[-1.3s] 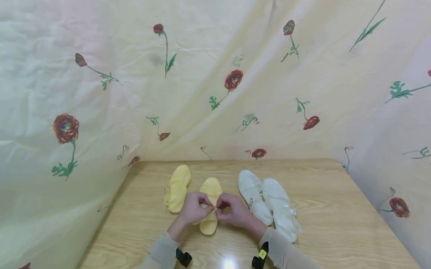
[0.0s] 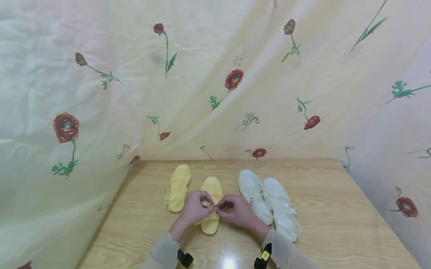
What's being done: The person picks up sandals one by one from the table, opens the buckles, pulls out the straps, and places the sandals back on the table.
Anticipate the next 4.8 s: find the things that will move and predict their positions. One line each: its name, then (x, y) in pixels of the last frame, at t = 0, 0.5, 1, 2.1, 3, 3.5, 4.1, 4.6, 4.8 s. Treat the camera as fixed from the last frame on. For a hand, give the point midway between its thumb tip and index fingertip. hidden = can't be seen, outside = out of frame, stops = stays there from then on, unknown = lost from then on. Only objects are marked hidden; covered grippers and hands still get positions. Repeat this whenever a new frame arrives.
yellow sandal: (211, 205) (211, 206) (210, 206) (211, 206) (212, 205) (208, 199) (203, 193) stops
left hand: (220, 206) (219, 206) (218, 206) (216, 202) (210, 195) (212, 192) (212, 187) (223, 185) (234, 184)
right hand: (223, 210) (224, 210) (225, 210) (226, 209) (231, 201) (223, 200) (218, 193) (245, 178) (256, 179)

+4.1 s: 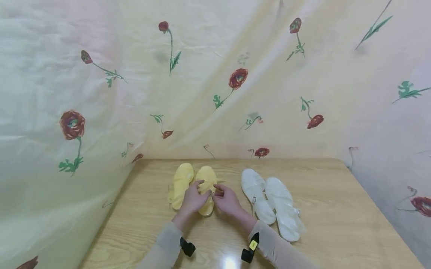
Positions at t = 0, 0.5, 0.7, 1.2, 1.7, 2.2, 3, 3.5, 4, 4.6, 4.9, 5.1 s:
white sandal: (258, 197) (258, 197) (258, 197) (257, 198) (258, 198) (253, 199) stops
left hand: (214, 186) (226, 183) (237, 183) (261, 195) (265, 202) (257, 197) (249, 202) (250, 204) stops
right hand: (221, 191) (248, 177) (259, 178) (266, 188) (265, 197) (258, 196) (253, 202) stops

